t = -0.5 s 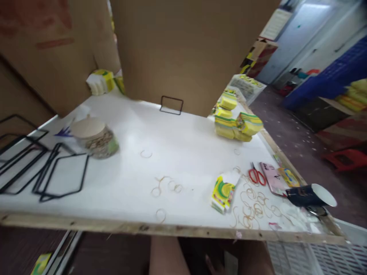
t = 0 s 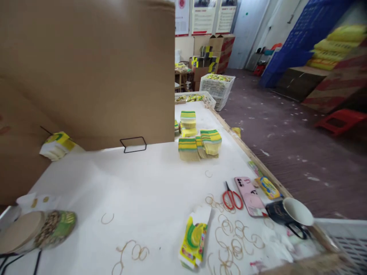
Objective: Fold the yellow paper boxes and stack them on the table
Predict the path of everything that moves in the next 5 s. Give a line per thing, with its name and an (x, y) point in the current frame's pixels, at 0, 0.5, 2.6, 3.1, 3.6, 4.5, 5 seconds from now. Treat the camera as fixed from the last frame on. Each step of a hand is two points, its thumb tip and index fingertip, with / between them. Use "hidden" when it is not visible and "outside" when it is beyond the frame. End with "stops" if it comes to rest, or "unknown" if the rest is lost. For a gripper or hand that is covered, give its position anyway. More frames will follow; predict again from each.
bundle of flat yellow paper boxes: (188, 148) (188, 148) (184, 147) (175, 169) (174, 209) (205, 248) (214, 261)

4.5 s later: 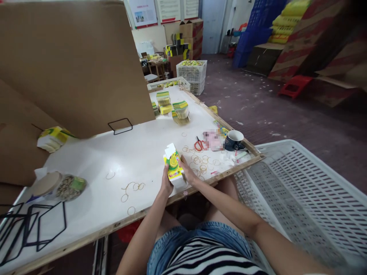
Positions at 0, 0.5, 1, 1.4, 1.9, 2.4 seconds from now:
red-handled scissors: (199, 144) (199, 145) (198, 143) (198, 141) (190, 180) (186, 182)
left hand: (170, 163)/(175, 161) (171, 165)/(170, 156) (172, 163)/(175, 166) stops

